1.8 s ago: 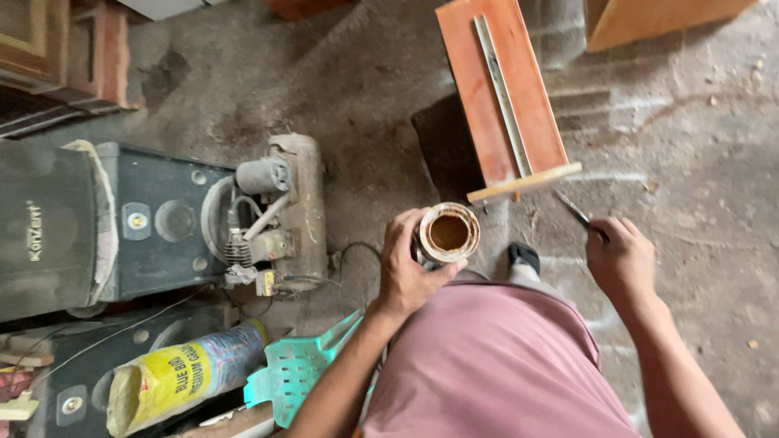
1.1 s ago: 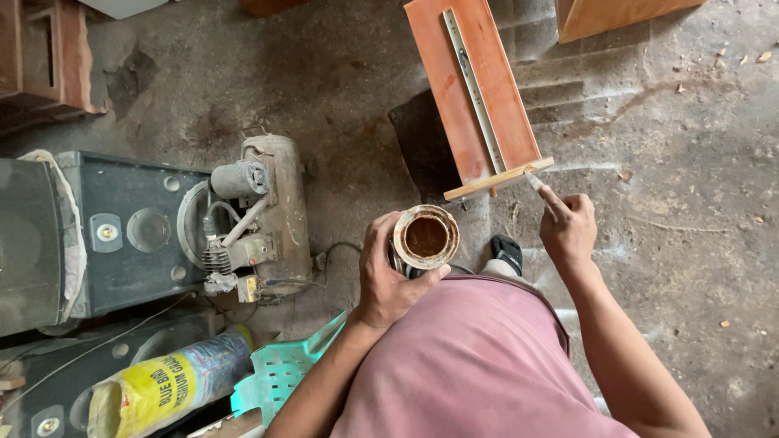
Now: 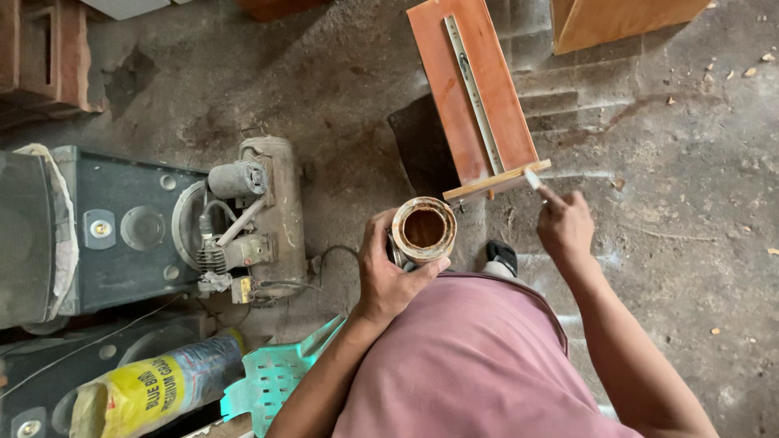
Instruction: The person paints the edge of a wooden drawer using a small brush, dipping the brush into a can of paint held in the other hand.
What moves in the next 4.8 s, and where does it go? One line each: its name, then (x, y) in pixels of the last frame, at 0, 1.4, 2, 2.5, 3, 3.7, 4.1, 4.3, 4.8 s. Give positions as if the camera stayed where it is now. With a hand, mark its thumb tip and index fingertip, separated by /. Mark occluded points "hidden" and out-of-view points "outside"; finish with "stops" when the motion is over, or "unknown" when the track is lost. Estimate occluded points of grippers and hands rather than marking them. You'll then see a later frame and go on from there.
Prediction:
small knife with dark handle: (538, 185) (558, 181) (546, 186) (552, 172) (525, 196) (533, 182) (494, 192) (481, 203) (485, 193)
left hand: (446, 259)/(406, 213) (438, 258)/(405, 213) (440, 260)/(404, 214) (440, 260)/(404, 216) (440, 262)/(404, 215) (434, 262)/(399, 216) stops
right hand: (552, 205)/(544, 191) (567, 205)/(561, 184) (564, 204)/(554, 192) (560, 196)/(553, 181) (531, 218)/(528, 201) (536, 204)/(536, 187) (500, 215)/(497, 194) (493, 226)/(484, 206) (495, 216)/(488, 200)

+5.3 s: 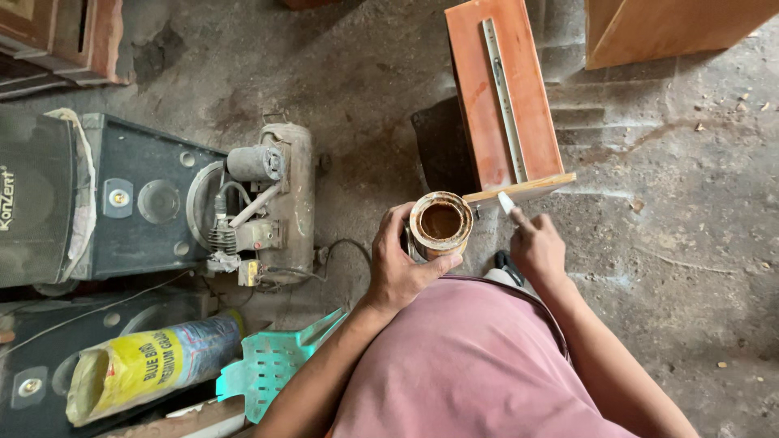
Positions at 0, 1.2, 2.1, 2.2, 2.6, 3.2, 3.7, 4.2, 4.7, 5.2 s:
small tin can with yellow label: (439, 225) (452, 223) (469, 221) (471, 220) (479, 223) (485, 225) (476, 226) (473, 226) (471, 228) (466, 226)
small knife with dark handle: (510, 208) (559, 193) (579, 191) (574, 191) (567, 193) (583, 182) (588, 180) (583, 194) (568, 186) (556, 194)
left hand: (455, 256)/(424, 207) (469, 253)/(439, 204) (487, 249)/(456, 201) (490, 249)/(459, 201) (500, 251)/(466, 202) (506, 252)/(473, 204) (496, 253)/(460, 205) (493, 253)/(457, 204) (489, 255)/(454, 207) (485, 255)/(450, 207)
right hand: (523, 230)/(515, 212) (562, 221)/(558, 202) (593, 216)/(584, 199) (589, 216)/(577, 198) (591, 212)/(571, 192) (603, 203)/(586, 179) (613, 197)/(594, 182) (598, 213)/(590, 197) (580, 208)/(575, 192) (569, 216)/(562, 198)

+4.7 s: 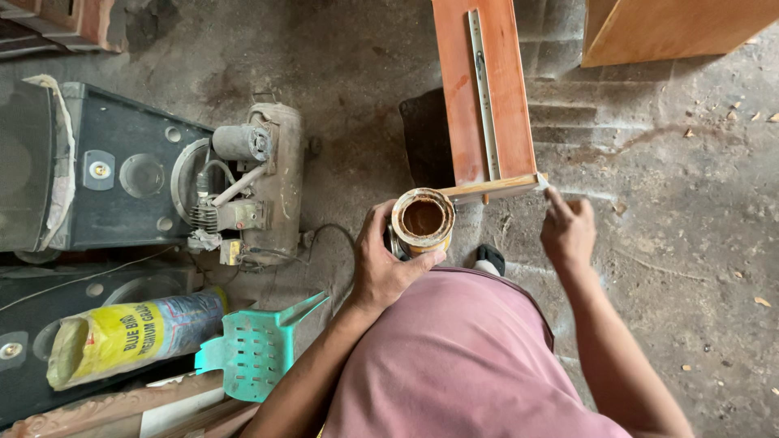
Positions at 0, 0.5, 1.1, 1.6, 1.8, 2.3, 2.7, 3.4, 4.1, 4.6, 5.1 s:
small tin can with yellow label: (422, 224) (417, 222) (414, 222) (414, 220) (400, 220) (401, 232) (380, 238) (367, 245) (381, 230) (382, 217) (375, 213)
small knife with dark handle: (544, 185) (531, 193) (539, 189) (505, 191) (520, 180) (488, 194) (426, 256) (426, 245) (427, 236) (505, 218) (506, 200)
left hand: (439, 252)/(407, 202) (435, 252)/(403, 202) (431, 251)/(399, 203) (432, 248)/(399, 200) (419, 247)/(383, 203) (409, 250)/(373, 208) (394, 252)/(352, 216) (379, 277)/(356, 214) (393, 259)/(364, 205) (393, 245)/(363, 196) (394, 240)/(351, 190)
right hand: (554, 207)/(550, 191) (542, 215)/(537, 197) (541, 212)/(539, 195) (520, 211)/(509, 195) (532, 204)/(522, 183) (533, 213)/(510, 192) (483, 273)/(446, 233) (402, 262)/(382, 219) (457, 240)/(451, 230) (527, 233)/(524, 226) (518, 224)/(513, 205)

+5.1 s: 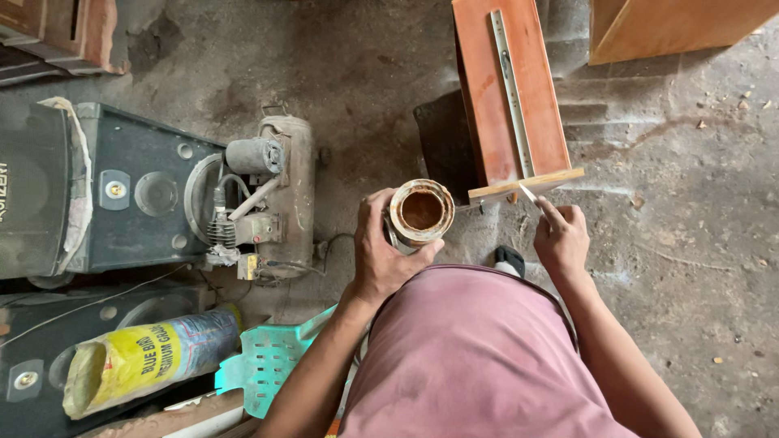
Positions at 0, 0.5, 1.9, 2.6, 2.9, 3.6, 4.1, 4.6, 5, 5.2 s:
small tin can with yellow label: (420, 214) (426, 216) (416, 219) (411, 222) (408, 221) (396, 221) (374, 221) (356, 231) (348, 232) (350, 232)
small knife with dark handle: (532, 197) (533, 193) (510, 195) (497, 195) (485, 195) (484, 198) (505, 186) (531, 177) (524, 171) (530, 169)
left hand: (439, 240)/(396, 191) (444, 243)/(404, 197) (436, 243)/(394, 204) (431, 243)/(388, 206) (429, 243)/(385, 204) (417, 241)/(371, 204) (394, 240)/(349, 207) (375, 248)/(333, 218) (367, 252)/(326, 222) (368, 252)/(328, 221)
right hand: (544, 221)/(540, 202) (541, 217)/(535, 201) (523, 216)/(516, 200) (513, 213)/(501, 197) (503, 212)/(488, 199) (505, 214)/(488, 200) (525, 204)/(509, 191) (561, 185)/(526, 175) (542, 180)/(523, 170) (544, 179)/(532, 165)

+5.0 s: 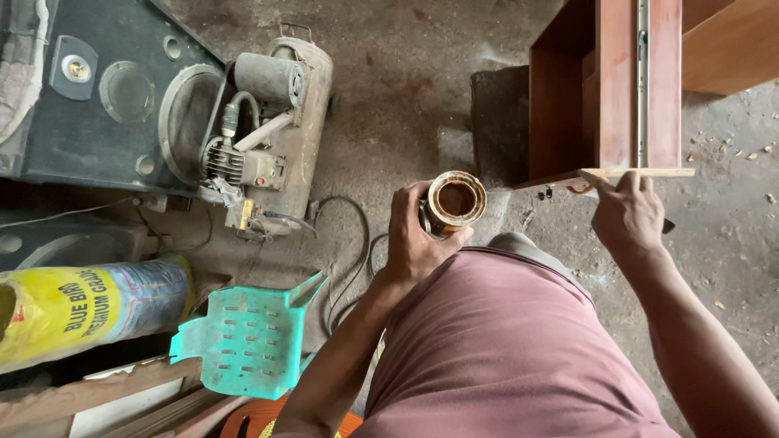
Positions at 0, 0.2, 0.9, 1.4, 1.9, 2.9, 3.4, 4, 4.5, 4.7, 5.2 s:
small tin can with yellow label: (454, 203) (456, 204) (486, 191) (521, 181) (528, 183) (569, 195) (642, 230) (639, 291) (732, 315) (751, 296) outside
small knife with dark handle: (594, 180) (593, 180) (597, 187) (559, 200) (594, 200) (617, 211) (592, 181) (572, 231) (686, 259) (698, 242) (770, 194)
left hand: (468, 229)/(433, 186) (468, 229)/(435, 186) (502, 216)/(469, 169) (536, 209)/(509, 159) (540, 210)/(515, 158) (577, 221)/(559, 167) (636, 260)/(635, 202) (721, 317)/(724, 275) (777, 343)/outside outside outside
right hand: (615, 192)/(589, 179) (610, 192)/(593, 177) (610, 203)/(598, 193) (575, 219)/(568, 203) (594, 222)/(593, 204) (619, 225)/(614, 212) (597, 219)/(591, 201) (577, 289)/(576, 279) (685, 280)/(676, 283) (703, 258)/(691, 264) (778, 207)/(757, 204)

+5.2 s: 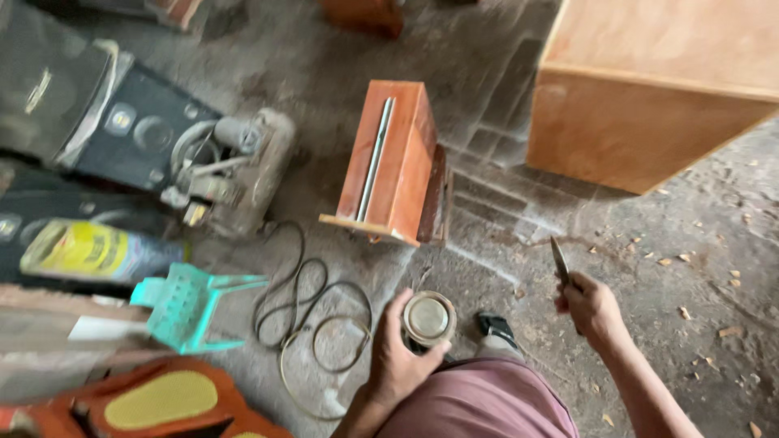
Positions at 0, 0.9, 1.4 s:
small tin can with yellow label: (427, 322) (344, 358) (301, 426)
small knife with dark handle: (562, 270) (402, 293) (337, 368)
round metal can lid: (427, 318) (340, 354) (298, 424)
left hand: (443, 346)/(405, 294) (368, 363)/(332, 358) (323, 420)/(285, 434)
right hand: (562, 284)/(555, 279) (422, 309)/(418, 305) (353, 364)/(346, 357)

